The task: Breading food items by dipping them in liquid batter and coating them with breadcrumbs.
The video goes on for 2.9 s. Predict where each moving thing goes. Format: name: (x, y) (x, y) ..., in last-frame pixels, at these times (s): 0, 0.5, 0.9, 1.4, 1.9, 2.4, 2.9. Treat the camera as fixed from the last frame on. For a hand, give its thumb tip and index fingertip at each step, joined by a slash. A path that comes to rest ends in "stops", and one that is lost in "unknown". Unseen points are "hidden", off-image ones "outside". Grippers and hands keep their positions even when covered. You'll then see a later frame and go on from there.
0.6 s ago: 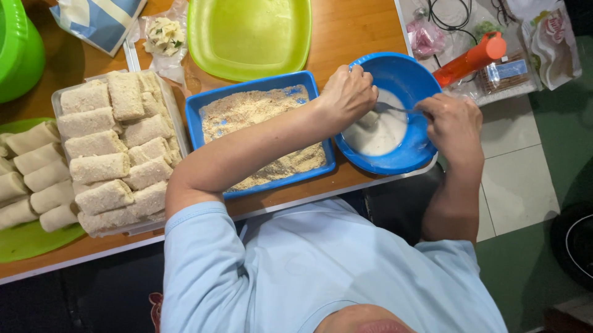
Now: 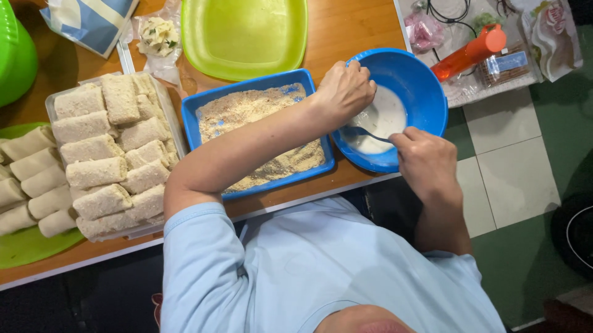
metal fork: (372, 136) (404, 114) (404, 101) (399, 134) (393, 116) (415, 101) (416, 114)
right hand: (402, 146)/(392, 140) (433, 131)/(426, 123) (433, 117)/(423, 110) (431, 147)/(422, 137) (423, 131)/(414, 124) (443, 113)/(436, 111) (440, 129)/(434, 122)

